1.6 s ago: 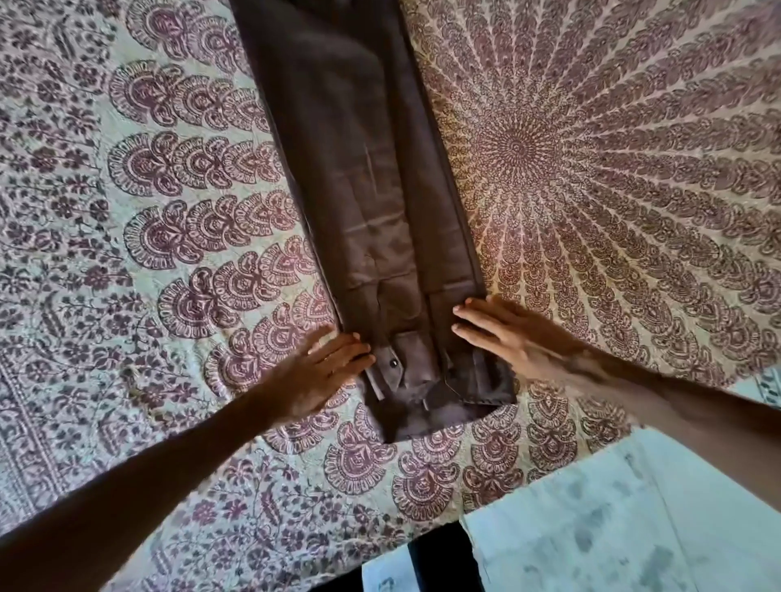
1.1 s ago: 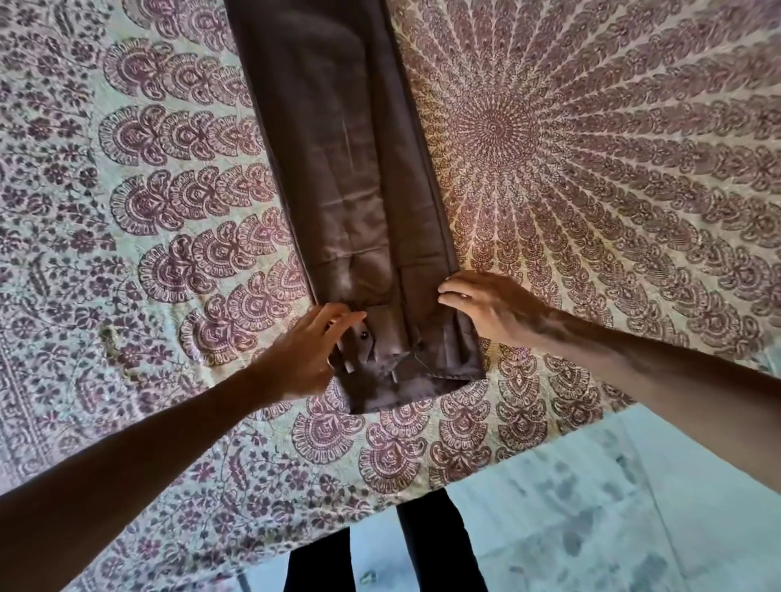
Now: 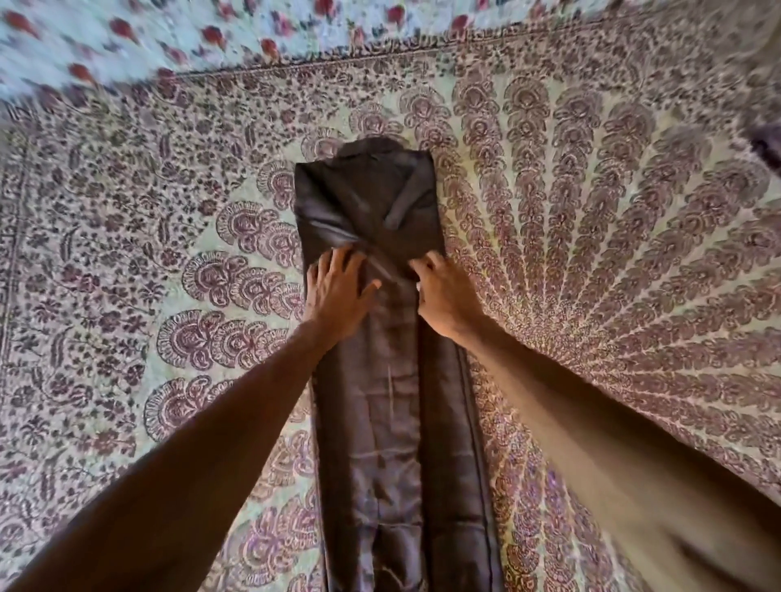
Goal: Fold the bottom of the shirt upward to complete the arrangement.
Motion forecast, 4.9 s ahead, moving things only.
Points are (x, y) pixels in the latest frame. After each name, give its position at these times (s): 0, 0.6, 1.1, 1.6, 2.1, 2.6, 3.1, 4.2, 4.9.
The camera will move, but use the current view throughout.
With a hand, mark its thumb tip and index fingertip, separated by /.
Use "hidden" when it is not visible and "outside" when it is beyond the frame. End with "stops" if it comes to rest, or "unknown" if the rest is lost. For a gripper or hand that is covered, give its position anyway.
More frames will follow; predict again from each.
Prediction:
dark brown button-up shirt: (390, 385) (382, 345) (383, 347) (383, 337) (393, 373) (393, 373) (390, 366) (385, 305) (380, 299)
left hand: (374, 284)/(358, 257) (396, 215)/(386, 220) (392, 199)/(385, 208) (371, 207)/(367, 199) (368, 469)/(371, 422) (284, 588)/(337, 573) outside/(342, 585) (340, 364)/(338, 349) (327, 404)/(325, 417)
right hand: (423, 293)/(412, 264) (418, 172)/(425, 171) (408, 154)/(418, 160) (409, 164)/(413, 164) (417, 450)/(417, 398) unknown

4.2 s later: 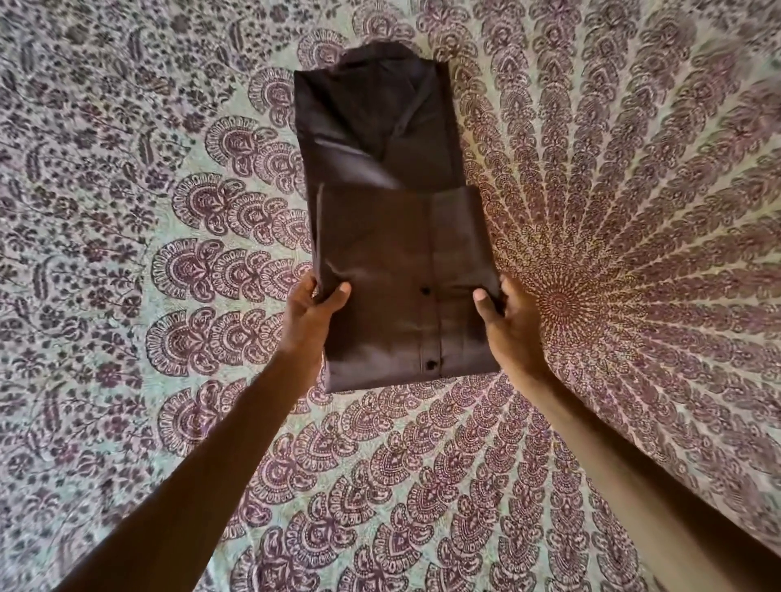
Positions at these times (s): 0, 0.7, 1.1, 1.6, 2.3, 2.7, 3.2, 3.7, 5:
dark brown button-up shirt: (393, 238) (388, 233) (392, 238) (391, 236) (394, 233) (391, 228) (391, 146) (384, 135) (385, 139)
left hand: (354, 293)/(351, 278) (340, 335)/(337, 349) (333, 341)/(331, 358) (327, 249)/(323, 272) (298, 287)/(324, 276) (309, 268)/(325, 266) (296, 179)/(309, 174) (314, 151)/(321, 169) (331, 102)/(313, 105)
right hand: (474, 290)/(478, 302) (474, 317)/(484, 323) (484, 330)/(491, 338) (475, 251)/(482, 258) (504, 268)/(471, 258) (481, 247)/(462, 255) (458, 178)/(461, 185) (454, 133)/(456, 150) (437, 102)/(451, 108)

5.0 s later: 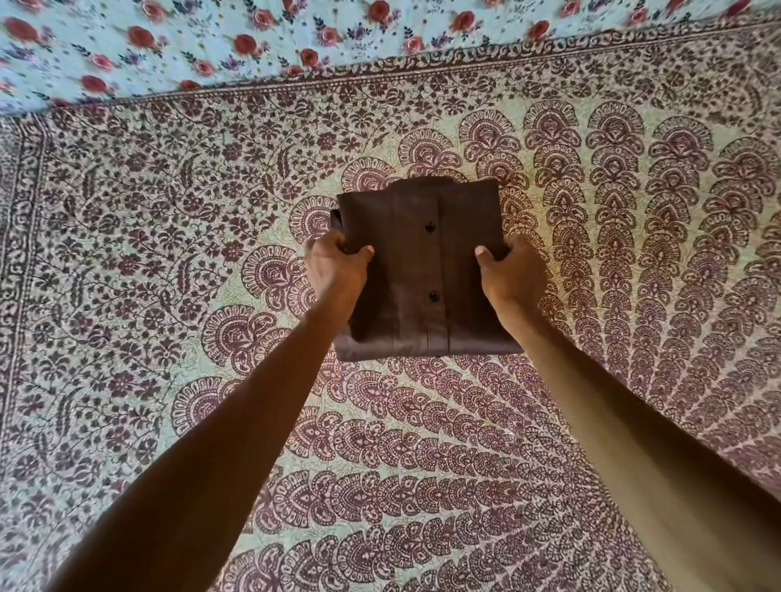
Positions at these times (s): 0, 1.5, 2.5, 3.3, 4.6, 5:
dark brown button-up shirt: (425, 269) (424, 268) (423, 271) (423, 271) (415, 492) (416, 479)
left hand: (371, 244)/(352, 244) (367, 247)/(356, 248) (352, 247)/(342, 249) (407, 271)/(387, 235) (351, 465)/(382, 500) (345, 478)/(313, 459)
right hand: (483, 244)/(498, 247) (504, 249)/(503, 248) (500, 245)/(508, 237) (451, 261)/(493, 228) (340, 509)/(358, 506) (482, 460)/(491, 443)

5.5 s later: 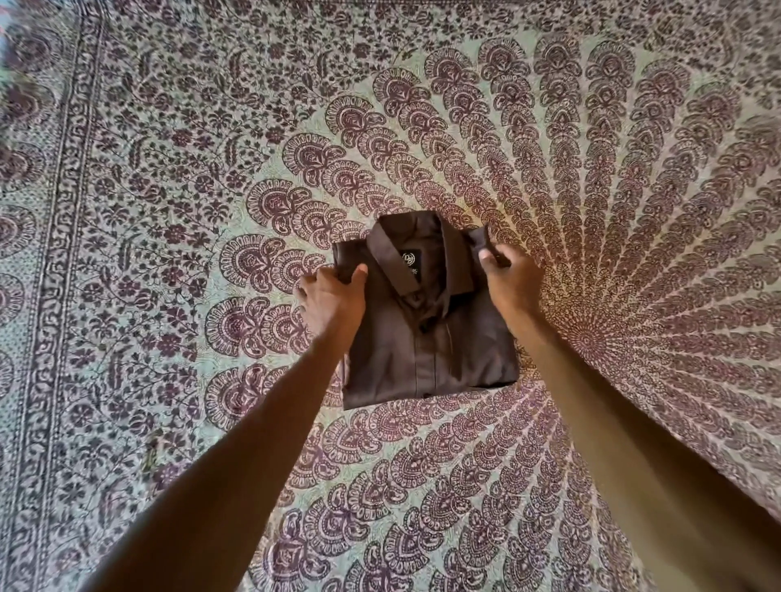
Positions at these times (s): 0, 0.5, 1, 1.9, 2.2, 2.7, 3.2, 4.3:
dark brown button-up shirt: (422, 314) (420, 311) (419, 307) (424, 315) (412, 410) outside outside outside
left hand: (362, 267)/(340, 280) (334, 252)/(332, 266) (387, 279)/(367, 247) (375, 291)/(352, 310) (351, 371)/(339, 362) outside outside outside
right hand: (483, 251)/(491, 249) (478, 249)/(483, 251) (458, 256)/(464, 229) (467, 288)/(465, 290) (475, 391)/(475, 386) outside outside outside

